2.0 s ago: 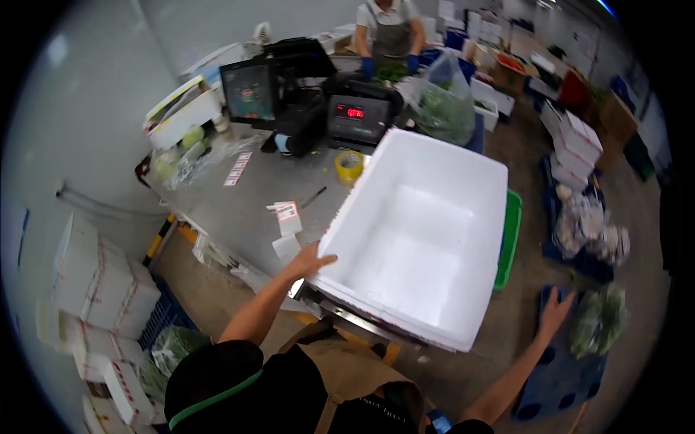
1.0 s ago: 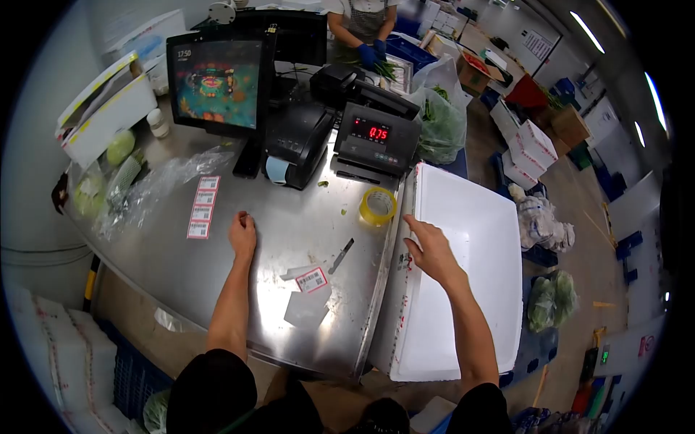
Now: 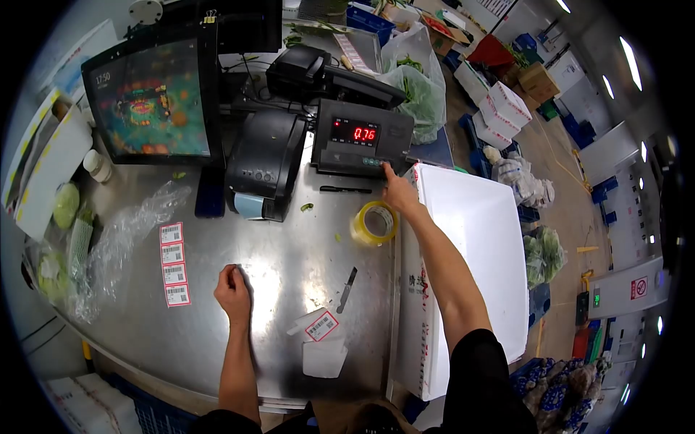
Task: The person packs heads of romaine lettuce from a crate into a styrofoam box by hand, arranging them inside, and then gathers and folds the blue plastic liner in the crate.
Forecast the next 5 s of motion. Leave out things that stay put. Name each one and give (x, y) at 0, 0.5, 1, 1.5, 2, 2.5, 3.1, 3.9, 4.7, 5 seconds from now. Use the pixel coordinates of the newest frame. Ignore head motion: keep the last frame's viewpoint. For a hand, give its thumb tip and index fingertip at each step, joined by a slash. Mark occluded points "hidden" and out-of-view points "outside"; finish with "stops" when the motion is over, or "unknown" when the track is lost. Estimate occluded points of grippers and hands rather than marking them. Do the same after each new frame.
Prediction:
white styrofoam box: (462, 277) (462, 277) (462, 277) (462, 277) (461, 285) (469, 300) (539, 384) stops
left hand: (235, 270)/(234, 267) (234, 270)/(234, 268) (233, 270)/(233, 267) (237, 271)/(234, 266) (238, 278)/(237, 273) (283, 359)/(284, 351) (436, 359)/(407, 339) (503, 368)/(503, 352) outside/(485, 428) outside/(480, 425)
right hand: (387, 192)/(387, 162) (386, 189)/(384, 162) (431, 230)/(427, 209) (469, 377)/(477, 354) (443, 396)/(456, 379) (451, 401)/(464, 387) outside outside outside outside

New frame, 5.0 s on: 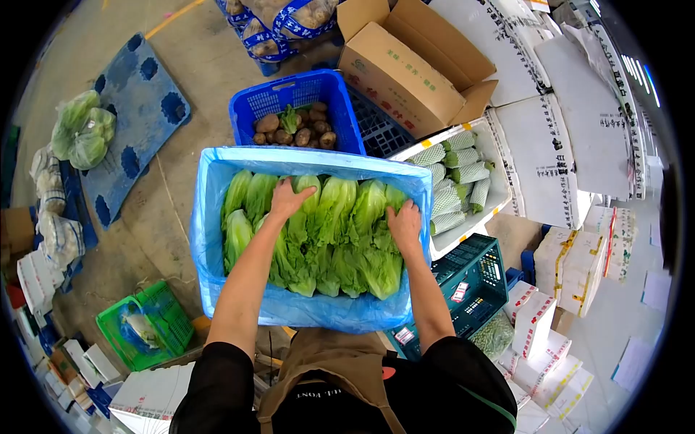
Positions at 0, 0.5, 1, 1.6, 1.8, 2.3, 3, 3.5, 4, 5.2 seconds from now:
bunch of romaine lettuce heads: (353, 209) (350, 210) (353, 210) (351, 211) (353, 209) (342, 246) outside outside (174, 419) (175, 433)
left hand: (314, 189)/(288, 177) (320, 190)/(294, 171) (327, 200)/(303, 174) (326, 205)/(311, 183) (328, 205)/(315, 184) (305, 258)/(285, 216) outside outside (183, 429)/(186, 433) outside
right hand: (389, 209)/(405, 204) (383, 213)/(409, 208) (385, 221)/(397, 219) (383, 220)/(393, 214) (383, 219)/(393, 211) (375, 253)/(386, 234) outside (156, 423)/(153, 418) (166, 409)/(160, 402) (163, 429)/(148, 418)

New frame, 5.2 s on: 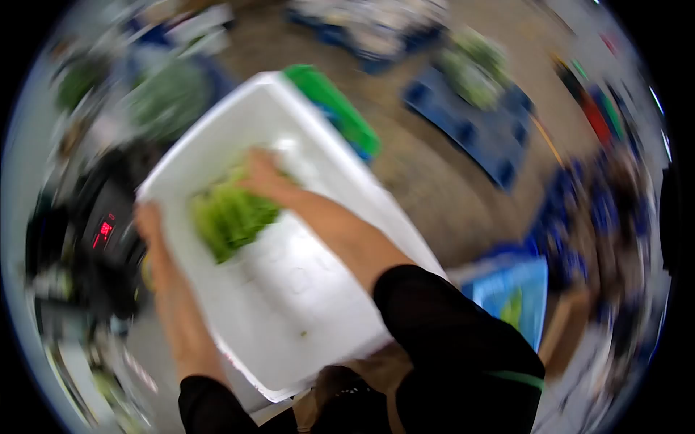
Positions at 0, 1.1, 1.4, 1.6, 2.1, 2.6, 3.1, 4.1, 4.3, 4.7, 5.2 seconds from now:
bunch of romaine lettuce heads: (233, 209) hidden hidden hidden hidden hidden (317, 354) (223, 209) (227, 208) (252, 213) (252, 213)
head of romaine lettuce: (502, 375) (502, 375) (509, 375) (511, 376) (545, 363) (549, 350) (521, 280) (284, 159) (286, 162) (394, 206) hidden
left hand: (152, 204)/(147, 210) (532, 337)/(533, 331) (523, 361)/(524, 357) (513, 382)/(530, 378) (538, 386)/(563, 379) (571, 349)/(567, 334) (548, 272)/(533, 228) (272, 190)/(269, 177) (274, 190)/(270, 177) (271, 178)/(274, 165) (540, 288)/(541, 276)
right hand: (237, 185)/(249, 154) (477, 380)/(490, 380) (493, 379)/(501, 379) (513, 384)/(508, 384) (556, 395)/(551, 381) (555, 380)/(575, 365) (544, 323)/(543, 281) (280, 173)/(277, 141) (281, 178)/(280, 144) (357, 255)/(368, 232) (503, 346)/(516, 348)

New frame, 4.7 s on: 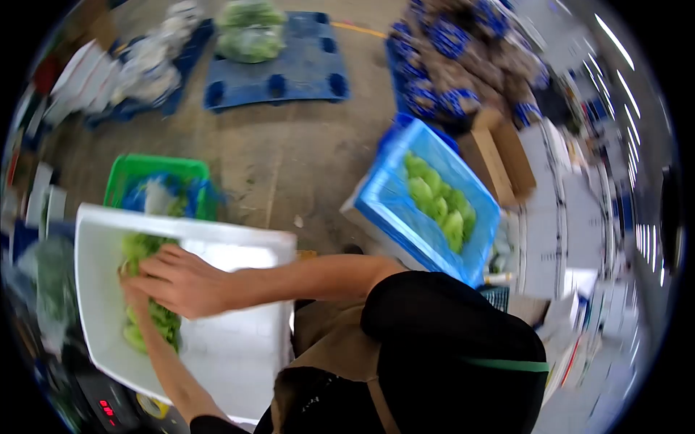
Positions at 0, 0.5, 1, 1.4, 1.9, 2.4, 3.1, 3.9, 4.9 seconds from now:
bunch of romaine lettuce heads: (426, 209) (426, 209) (426, 209) (436, 207) (428, 206) (428, 210) (426, 209) (427, 207) (448, 146)
left hand: (144, 273)/(137, 263) (396, 156)/(390, 145) (425, 188)/(412, 176) (436, 192)/(425, 178) (432, 187)/(418, 181) (429, 185)/(416, 179) (413, 180)/(393, 169) (415, 187)/(401, 179) (446, 132)/(419, 97)
right hand: (161, 298)/(139, 283) (448, 218)/(462, 209) (448, 219)/(466, 221) (463, 214)/(475, 213) (443, 211)/(465, 209) (457, 215)/(450, 218) (457, 212)/(448, 215) (455, 214)/(445, 213) (463, 141)/(450, 137)

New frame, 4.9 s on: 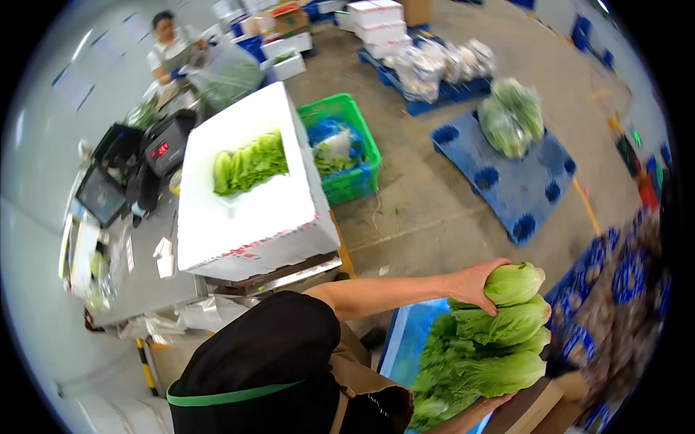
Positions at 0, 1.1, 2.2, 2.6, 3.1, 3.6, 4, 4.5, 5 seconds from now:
bunch of romaine lettuce heads: (489, 336) (224, 139) (260, 210) (269, 214) (261, 212) (270, 215) (264, 217) (259, 223) (260, 222)
left hand: (492, 315)/(512, 264) (208, 150)/(201, 172) (262, 202)/(280, 220) (290, 195)/(302, 190) (287, 197)/(273, 208) (300, 226)/(310, 230) (286, 240)/(291, 242) (285, 243)/(288, 246) (255, 211)/(256, 216)
right hand: (512, 357)/(512, 344) (202, 109)/(203, 122) (235, 226)/(248, 239) (241, 236)/(249, 251) (242, 237)/(226, 247) (244, 240)/(231, 249) (287, 206)/(267, 221) (307, 184)/(290, 205) (304, 199)/(289, 215)

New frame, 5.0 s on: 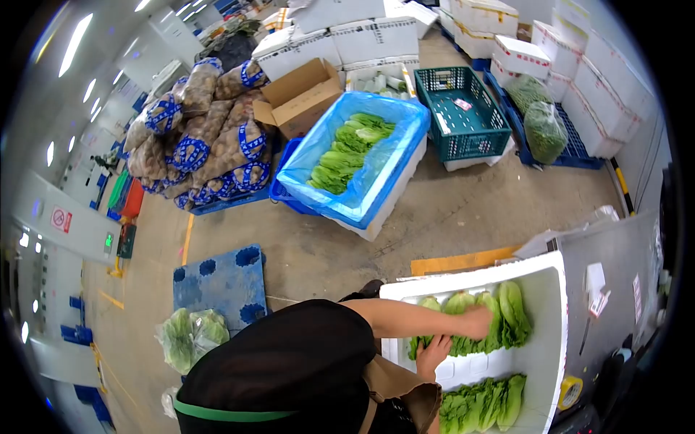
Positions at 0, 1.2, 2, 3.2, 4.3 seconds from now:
head of romaine lettuce: hidden (343, 161) (335, 165) (455, 404) (432, 346)
left hand: (477, 332)/(478, 328) (331, 166)/(327, 157) (325, 165)/(328, 159) (448, 391)/(479, 382) (443, 328)/(467, 342)
right hand: (421, 345)/(442, 327) (452, 319)/(461, 318) (426, 369)/(433, 372) (451, 409)/(483, 371) (421, 356)/(447, 328)

